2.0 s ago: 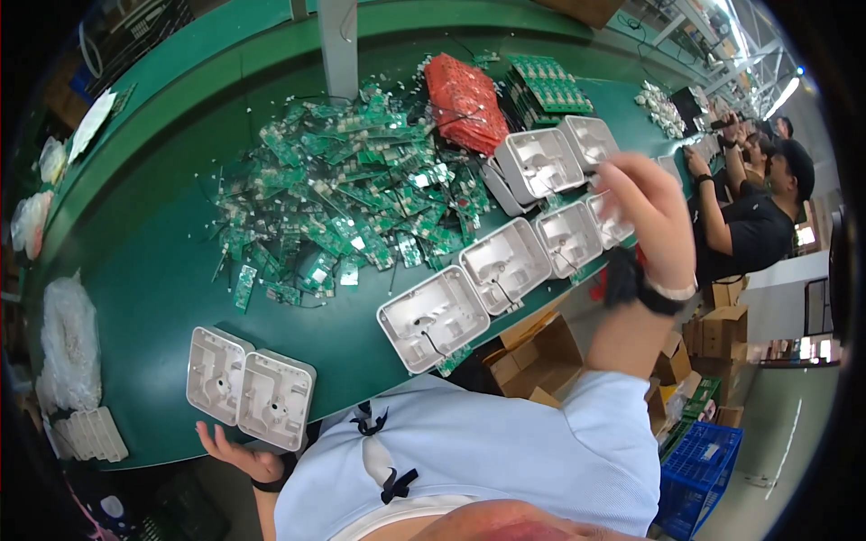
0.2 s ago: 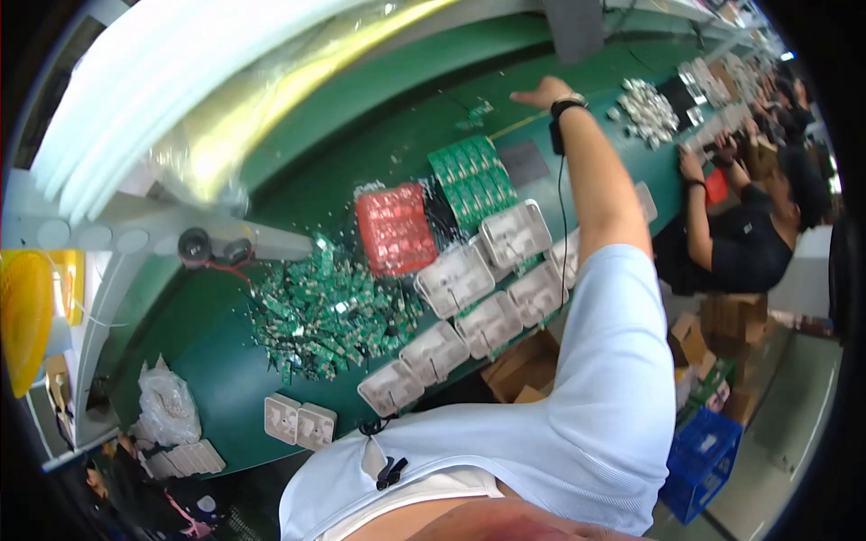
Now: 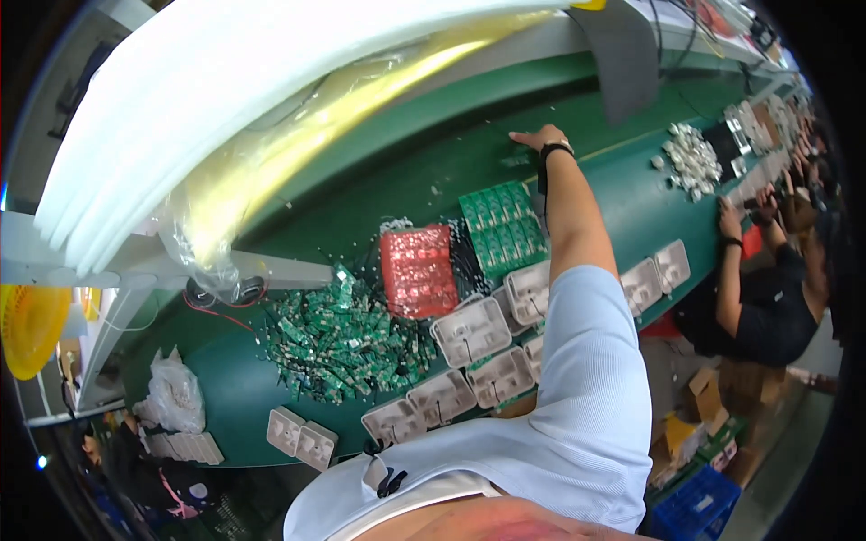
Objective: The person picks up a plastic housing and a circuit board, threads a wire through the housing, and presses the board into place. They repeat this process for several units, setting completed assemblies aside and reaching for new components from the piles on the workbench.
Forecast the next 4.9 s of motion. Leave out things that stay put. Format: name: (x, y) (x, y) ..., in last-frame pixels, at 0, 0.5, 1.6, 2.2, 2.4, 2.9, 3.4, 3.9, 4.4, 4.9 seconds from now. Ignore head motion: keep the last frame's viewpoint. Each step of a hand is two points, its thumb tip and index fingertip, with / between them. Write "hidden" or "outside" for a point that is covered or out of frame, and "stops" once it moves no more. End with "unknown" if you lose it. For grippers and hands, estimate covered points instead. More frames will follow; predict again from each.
green circuit board with wire: (514, 160) (532, 166) (536, 463) hidden hidden hidden hidden hidden hidden hidden
left hand: (317, 443)/(298, 433) (338, 513)/(326, 507) (325, 461)/(294, 433) (314, 476)/(289, 460) (311, 487)/(289, 475) (309, 466)/(291, 452) (314, 480)/(298, 470) (319, 502)/(308, 497) (306, 473)/(293, 460) (322, 458)/(310, 442)
right hand: (512, 139)/(539, 139) (523, 134)/(527, 127) (621, 386)/(618, 381) (419, 192)/(432, 179) (429, 192)/(438, 179) (436, 162)/(445, 161) (454, 177)/(462, 172) (469, 176)/(475, 175) (457, 161)/(474, 153) (365, 334)/(378, 323)

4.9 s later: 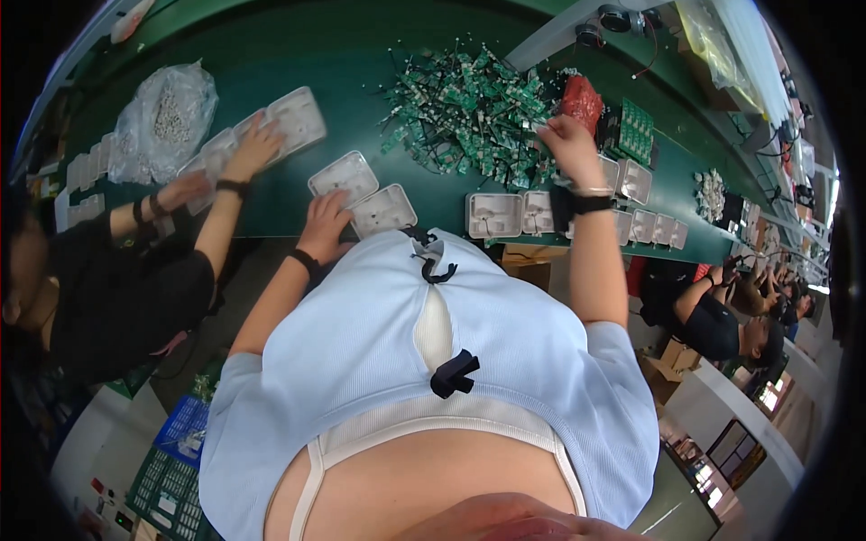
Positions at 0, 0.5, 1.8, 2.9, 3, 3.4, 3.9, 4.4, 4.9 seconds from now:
white plastic housing: (344, 180) (344, 180) (330, 163) (377, 134) (385, 133) (397, 130) (400, 138) (398, 142) (411, 151)
green circuit board with wire: hidden hidden (486, 126) (560, 184) (548, 229) (455, 234) (427, 236) (425, 222) (419, 221)
left hand: (350, 244)/(351, 218) (353, 239)/(349, 217) (339, 217)/(366, 184) (367, 178)/(326, 108) (370, 178)/(332, 105) (387, 181)/(328, 96) (390, 188)/(338, 104) (391, 192)/(342, 111) (397, 193)/(362, 114)
right hand: (539, 126)/(545, 126) (534, 127)/(525, 133) (487, 105)/(489, 103) (601, 161)/(609, 140) (597, 160)/(601, 141) (432, 156)/(438, 146) (409, 168)/(408, 165) (421, 167)/(420, 168) (422, 166)/(418, 161)

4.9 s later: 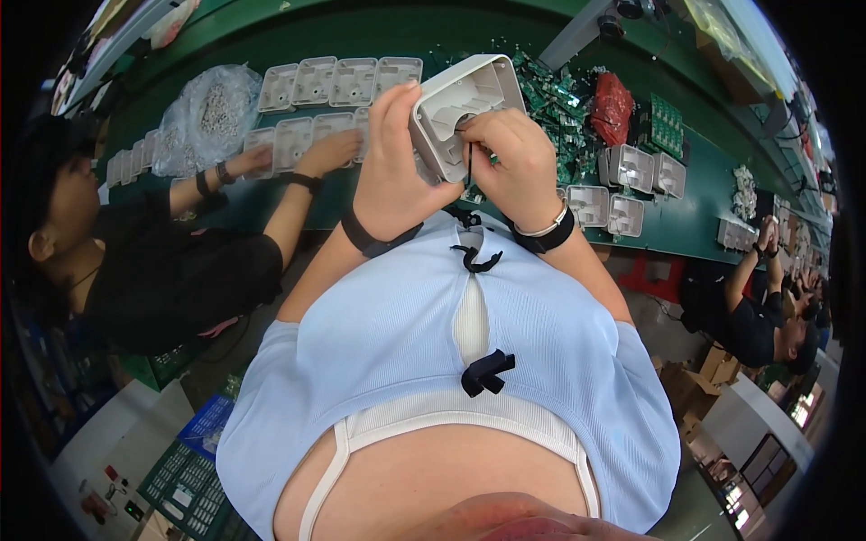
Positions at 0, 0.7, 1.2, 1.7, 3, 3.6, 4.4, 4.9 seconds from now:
white plastic housing: (467, 115) (459, 108) (419, 81) (441, 104) (486, 162) (488, 205) (574, 218) (586, 214)
white plastic housing: (533, 206) (533, 206) (533, 206) (533, 206) (533, 206) (533, 206) (622, 222) (621, 222)
white plastic housing: (587, 206) (587, 206) (587, 206) (587, 206) (587, 206) (587, 206) (652, 226) (656, 225)
white plastic housing: (625, 215) (625, 215) (625, 215) (625, 215) (625, 215) (625, 215) (677, 233) (684, 233)
green circuit board with wire: (472, 193) (465, 155) (460, 130) (485, 155) (496, 201) (490, 233) hidden hidden
left hand: (450, 168)/(419, 84) (448, 165)/(405, 86) (428, 142)/(359, 74) (422, 160)/(387, 78) (451, 195)/(457, 124) (388, 199)/(394, 158) (392, 205)/(400, 169) (491, 207)/(499, 192)
right hand: (473, 142)/(470, 134) (472, 146)/(466, 124) (457, 148)/(472, 116) (477, 166)/(467, 144) (472, 202)/(472, 191) (475, 233)/(476, 231) (568, 245)/(565, 240) (585, 245)/(586, 235)

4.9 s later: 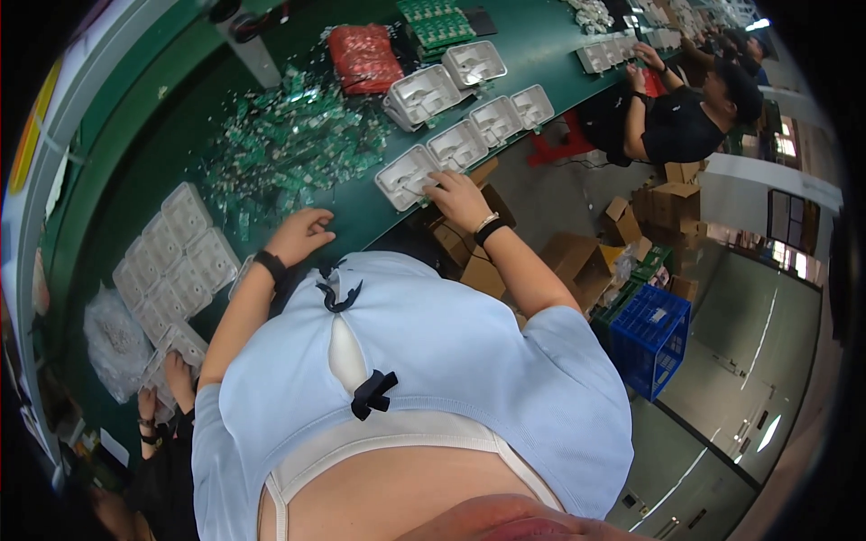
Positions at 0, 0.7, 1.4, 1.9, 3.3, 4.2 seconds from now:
white plastic housing: (409, 177) (420, 175) (498, 113) stops
white plastic housing: (245, 276) (245, 276) (245, 276) (245, 276) (235, 258) (204, 240)
white plastic housing: (457, 146) (465, 146) (532, 94) stops
white plastic housing: (497, 120) (505, 114) (558, 73) stops
white plastic housing: (532, 105) (537, 98) (584, 63) (578, 69) stops
green circuit board with wire: hidden (444, 189) (520, 125) (513, 127) hidden hidden
green circuit board with wire: hidden hidden hidden hidden (269, 154) (247, 185)
left hand: (327, 240)/(327, 219) (401, 201)/(399, 202) (490, 151)/(479, 142) (380, 192)/(373, 187) (250, 293)/(193, 272) (231, 272)/(146, 259)
right hand: (439, 195)/(432, 187) (517, 118)/(521, 118) (559, 100)/(561, 97) (456, 153)/(451, 149) (239, 213)/(235, 206) (217, 253)/(215, 249)

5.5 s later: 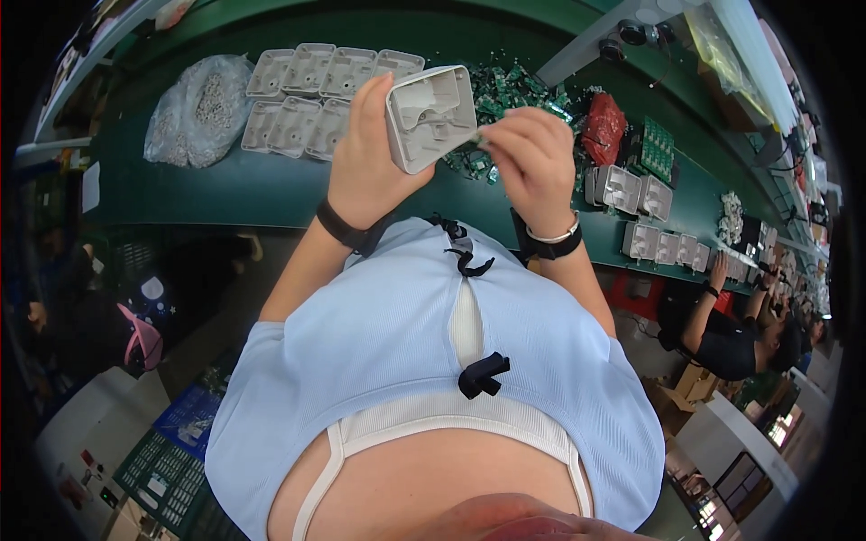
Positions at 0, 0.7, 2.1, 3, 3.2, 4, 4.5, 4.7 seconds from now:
white plastic housing: (432, 118) (439, 129) (604, 233) (617, 235) stops
white plastic housing: (329, 128) (329, 128) (329, 128) (338, 130) (337, 132) (346, 132) (460, 128) (475, 125)
green circuit board with wire: (483, 139) (451, 175) (596, 256) hidden hidden hidden hidden hidden
green circuit board with wire: hidden hidden hidden (550, 136) (551, 107) (557, 139) (575, 131) (589, 136)
left hand: (430, 159)/(390, 75) (438, 168)/(394, 87) (345, 182)/(317, 144) (347, 163)/(309, 133) (346, 161)/(310, 134) (360, 162)/(331, 139) (441, 165)/(415, 87) (454, 166)/(430, 81)
right hand: (492, 141)/(492, 126) (453, 184)/(453, 167) (600, 261)/(594, 253) (546, 140)/(550, 135) (537, 100)/(537, 101) (568, 150)/(560, 145) (576, 138)/(576, 131) (526, 143)/(525, 132)

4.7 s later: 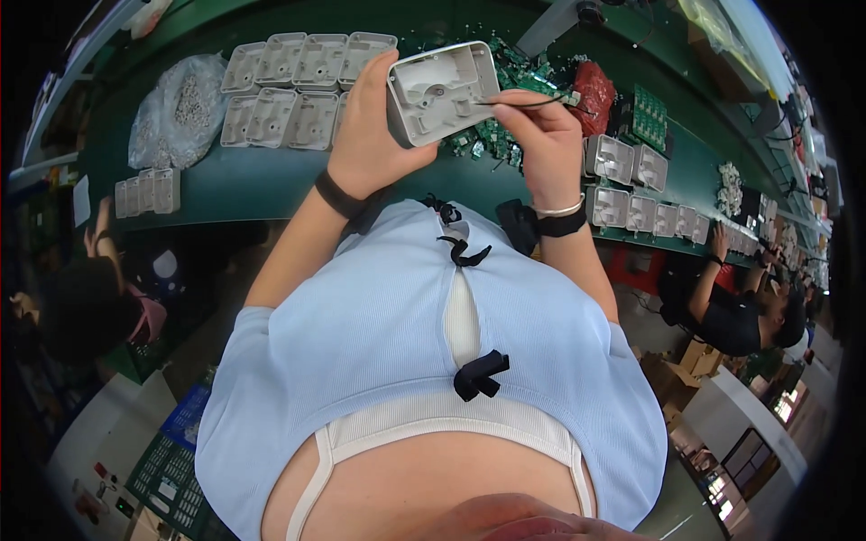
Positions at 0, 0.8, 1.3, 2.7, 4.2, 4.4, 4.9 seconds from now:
white plastic housing: (444, 92) (444, 94) (458, 95) (442, 92) (464, 115) (478, 131) (535, 196)
green circuit board with wire: (571, 99) (520, 99) (530, 118) (512, 105) (464, 165) (465, 174) (513, 222)
left hand: (429, 140)/(396, 54) (437, 146)/(405, 58) (447, 147)/(423, 58) (425, 147)/(388, 57) (441, 160)/(425, 81) (451, 171)/(446, 97) (500, 214)/(524, 159)
right hand: (504, 110)/(501, 98) (442, 118)/(441, 111) (451, 116)/(452, 109) (503, 114)/(511, 96) (463, 161)/(466, 149) (473, 173)/(472, 167) (521, 227)/(519, 221)

